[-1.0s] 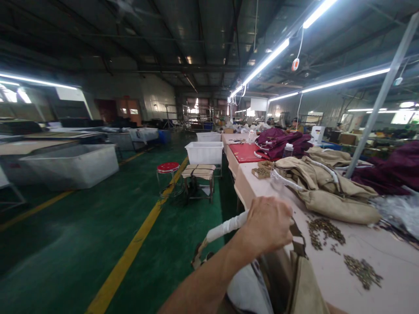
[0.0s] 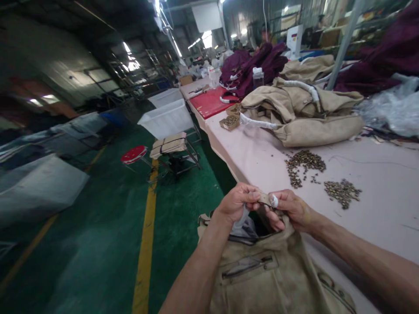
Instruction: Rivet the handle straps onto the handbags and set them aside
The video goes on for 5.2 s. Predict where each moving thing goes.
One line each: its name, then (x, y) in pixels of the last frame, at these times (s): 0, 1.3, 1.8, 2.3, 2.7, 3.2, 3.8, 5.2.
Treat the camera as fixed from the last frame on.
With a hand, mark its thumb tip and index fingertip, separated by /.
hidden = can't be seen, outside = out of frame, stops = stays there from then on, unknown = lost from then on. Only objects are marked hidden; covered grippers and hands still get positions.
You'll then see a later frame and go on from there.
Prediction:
beige canvas handbag with white-wrapped handle: (268, 270) hidden (262, 221) (259, 230) (255, 234) (261, 227) (263, 228) (269, 220)

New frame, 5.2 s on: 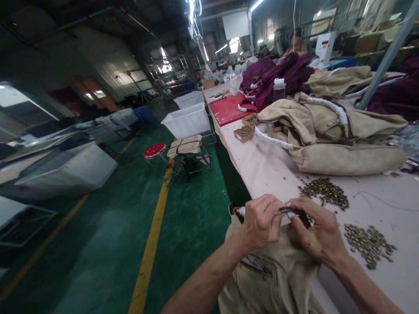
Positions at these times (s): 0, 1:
left hand: (280, 216)/(283, 216) (287, 217)/(292, 213)

